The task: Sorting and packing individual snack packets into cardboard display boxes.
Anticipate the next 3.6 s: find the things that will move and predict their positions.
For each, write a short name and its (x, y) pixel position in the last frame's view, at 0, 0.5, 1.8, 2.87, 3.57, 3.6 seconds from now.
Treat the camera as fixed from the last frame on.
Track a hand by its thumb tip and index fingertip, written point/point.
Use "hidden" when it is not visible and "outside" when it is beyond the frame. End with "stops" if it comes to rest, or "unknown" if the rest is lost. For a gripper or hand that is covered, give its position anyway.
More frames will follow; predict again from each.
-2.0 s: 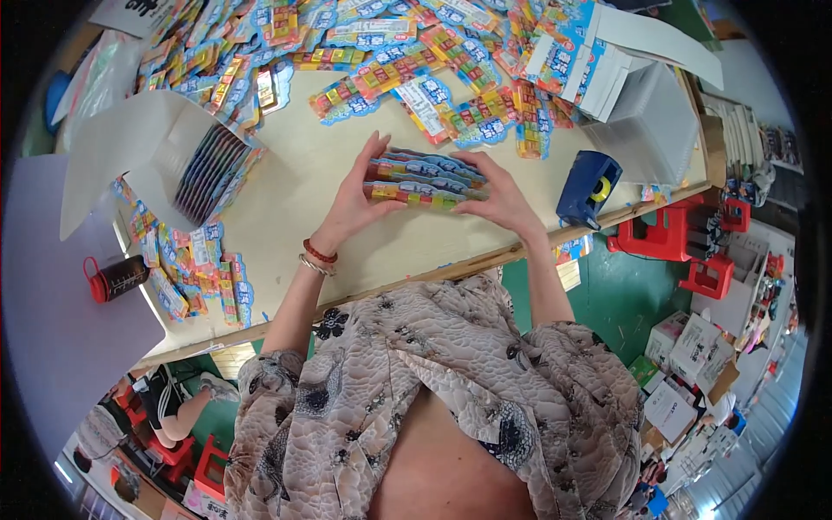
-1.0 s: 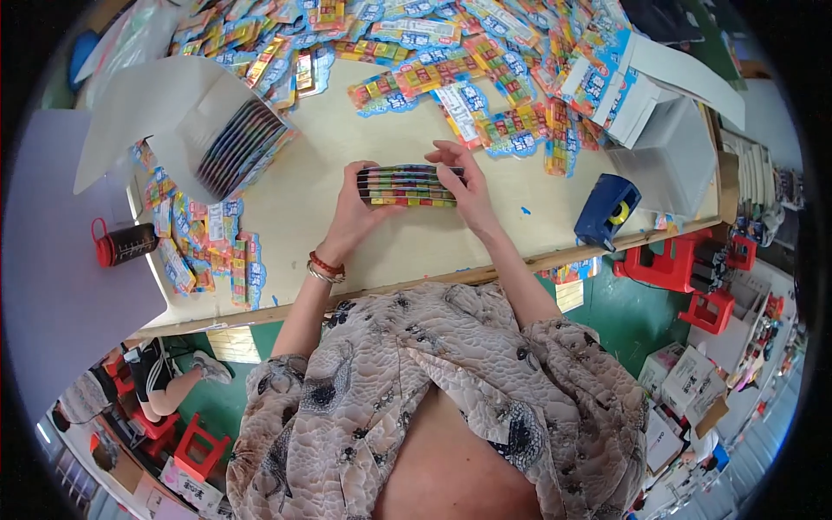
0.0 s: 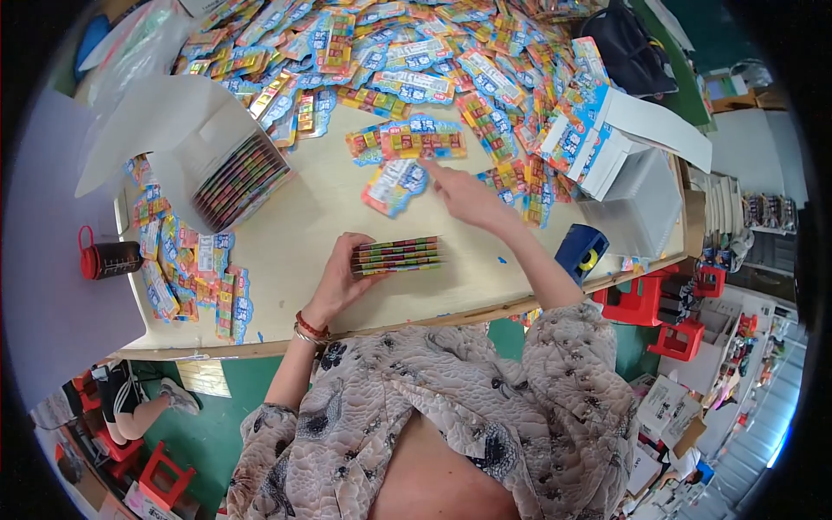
colorful snack packet: (395, 186) (368, 178) hidden hidden hidden hidden
colorful snack packet: (489, 125) (489, 125) (465, 140) hidden hidden hidden
left hand: (384, 275)/(372, 242) (376, 267)/(355, 234) (388, 282)/(368, 228) (388, 286)/(360, 211) (393, 278)/(353, 197) (395, 278)/(350, 195)
right hand: (451, 190)/(422, 160) (401, 198)/(385, 187) (473, 144)/(486, 137) (439, 200)/(430, 187) (431, 213)/(427, 217) (430, 216)/(425, 222)

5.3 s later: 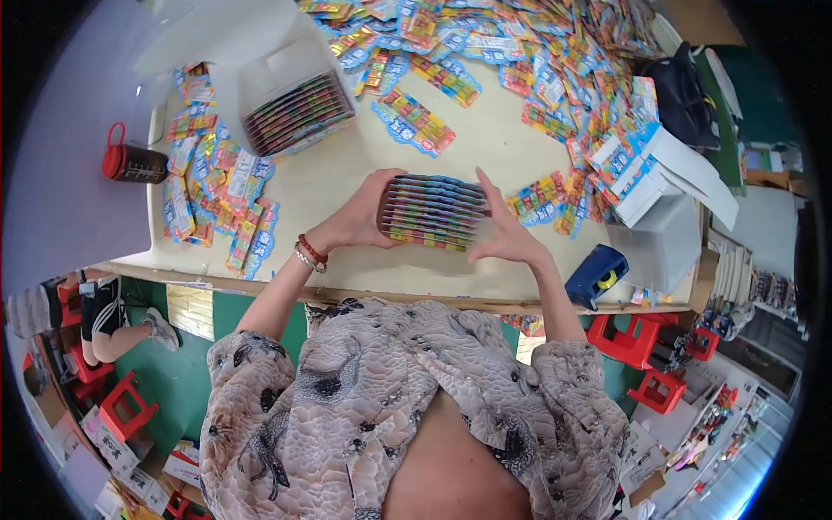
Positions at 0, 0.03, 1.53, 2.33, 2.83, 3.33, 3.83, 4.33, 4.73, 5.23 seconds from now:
stack of snack packets: (433, 212) (432, 212) (269, 64) (278, 64) (372, 229) (381, 236) (381, 236) (347, 230) (353, 232) (353, 232)
blue printed cardboard display box: (289, 94) (289, 94) (289, 94) (287, 84) (372, 193) (377, 196) (377, 194) (358, 201) (351, 206) (356, 208)
left hand: (403, 242)/(404, 175) (403, 242)/(403, 176) (263, 105)/(246, 48) (255, 118)/(249, 115) (347, 163)/(328, 120) (396, 165)/(372, 125) (357, 188)/(327, 145) (301, 217)/(302, 176) (329, 226)/(324, 185) (328, 239)/(319, 198)
right hand: (462, 263)/(477, 174) (464, 265)/(478, 172) (309, 79)/(290, 23) (357, 69)/(357, 44) (446, 179)/(461, 163) (427, 138)/(424, 133) (417, 138)/(412, 130) (377, 129)/(371, 126) (326, 154)/(313, 144) (356, 139)/(358, 133)

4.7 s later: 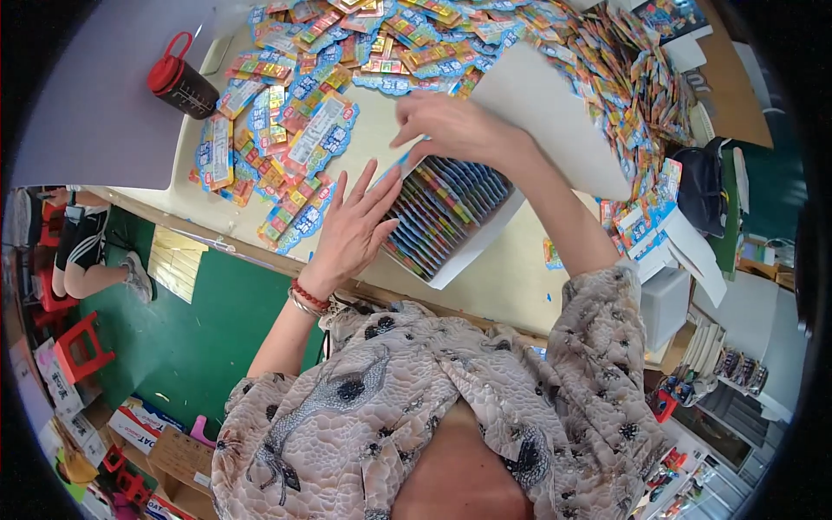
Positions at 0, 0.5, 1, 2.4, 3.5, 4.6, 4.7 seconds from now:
stack of snack packets: (424, 234) (424, 234) (408, 214) hidden hidden hidden hidden
blue printed cardboard display box: (442, 211) (444, 213) (431, 187) (463, 182) (472, 188) (460, 177) (460, 175)
left hand: (396, 221)/(403, 179) (390, 233)/(396, 191) (429, 278)/(454, 247) (428, 124)/(446, 111) (397, 231)/(409, 213) (422, 244)/(450, 242) (422, 248)/(448, 245)
right hand: (413, 150)/(402, 135) (450, 147)/(454, 142) (468, 227)/(470, 217) (513, 209)/(509, 183) (486, 266)/(490, 247) (464, 267)/(466, 255) (471, 270)/(473, 260)

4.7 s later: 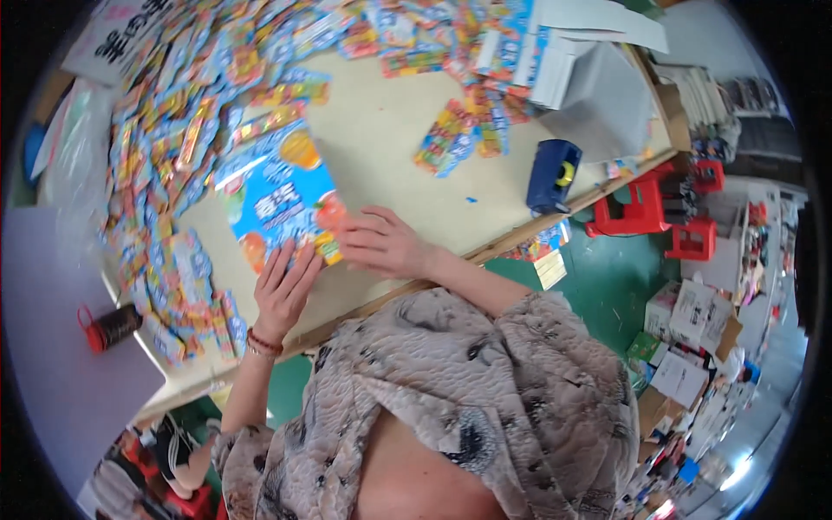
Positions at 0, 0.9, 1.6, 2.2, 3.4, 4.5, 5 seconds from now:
blue printed cardboard display box: (282, 199) (289, 195) (289, 196) (299, 186) (285, 188) (576, 246) (547, 234)
left hand: (313, 276)/(323, 258) (331, 254)/(329, 235) (330, 251)/(330, 235) (337, 250)/(324, 231) (329, 254)/(327, 232) (539, 470)/(586, 455) (402, 259)/(407, 192)
right hand: (368, 253)/(352, 249) (565, 189)/(560, 198) (575, 210)/(571, 213) (423, 231)/(423, 237) (386, 189)/(380, 188) (574, 281)/(579, 274) (554, 247)/(557, 245)

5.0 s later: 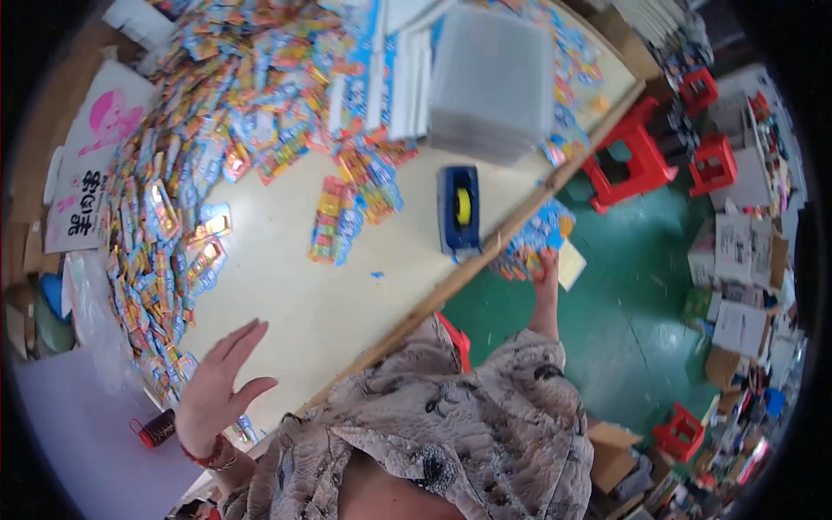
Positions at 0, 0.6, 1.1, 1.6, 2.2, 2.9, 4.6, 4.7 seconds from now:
blue printed cardboard display box: (536, 237) (524, 251) stops
blue printed cardboard display box: (370, 58) (370, 58) (377, 51) (379, 38) (185, 294) (274, 285) (206, 325) (206, 324)
left hand: (275, 381)/(263, 325) (340, 350)/(338, 308) (323, 345)/(317, 306) (296, 340)/(283, 302) (216, 272)/(233, 254) (231, 352)/(232, 349) (263, 351)/(247, 324) (264, 349)/(249, 323)
right hand: (544, 250)/(549, 245) (616, 147)/(617, 138) (366, 51)/(397, 40) (363, 36)/(382, 35) (231, 292)/(216, 285) (266, 222)/(264, 208) (523, 101)/(524, 99) (523, 101)/(524, 98)

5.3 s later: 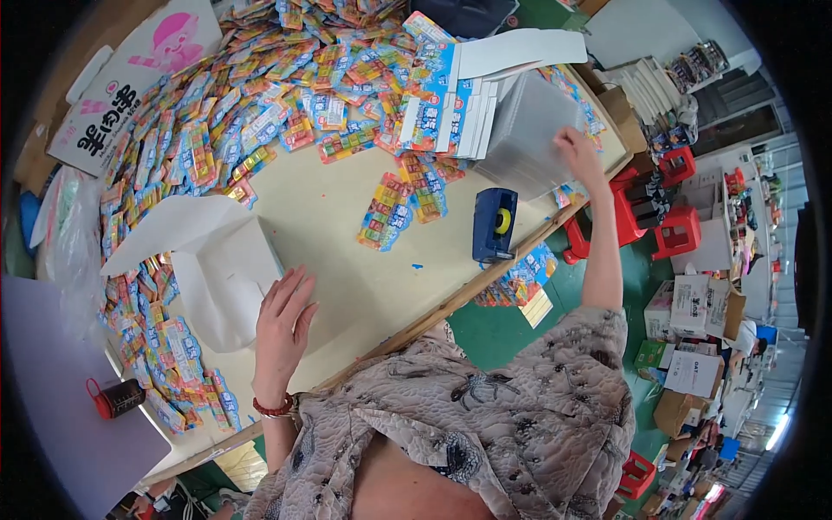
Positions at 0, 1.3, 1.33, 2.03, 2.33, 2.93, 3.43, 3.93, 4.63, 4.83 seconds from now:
blue printed cardboard display box: (227, 279) (227, 274) (227, 274) (234, 278) (234, 278) (234, 278) (233, 275) (240, 274) (203, 319) (203, 319)
clear plastic tray: (533, 133) (535, 134) (536, 134) (538, 133) (541, 132) (550, 169) (229, 281) (245, 280) (210, 323) (210, 323)
left hand: (312, 306)/(312, 279) (318, 298)/(321, 273) (318, 299)/(322, 273) (378, 280)/(394, 251) (505, 211)/(531, 173) (496, 181)/(436, 101) (225, 301)/(187, 289) (293, 303)/(292, 284) (273, 299)/(263, 272) (313, 135)/(310, 124)
right hand: (556, 142)/(558, 141) (552, 160)/(557, 159) (552, 160)/(557, 159) (556, 152)/(553, 146) (552, 139)/(553, 142) (614, 167)/(594, 136) (211, 213)/(194, 213) (224, 262)/(212, 259) (319, 63)/(329, 46) (308, 40)/(330, 26)

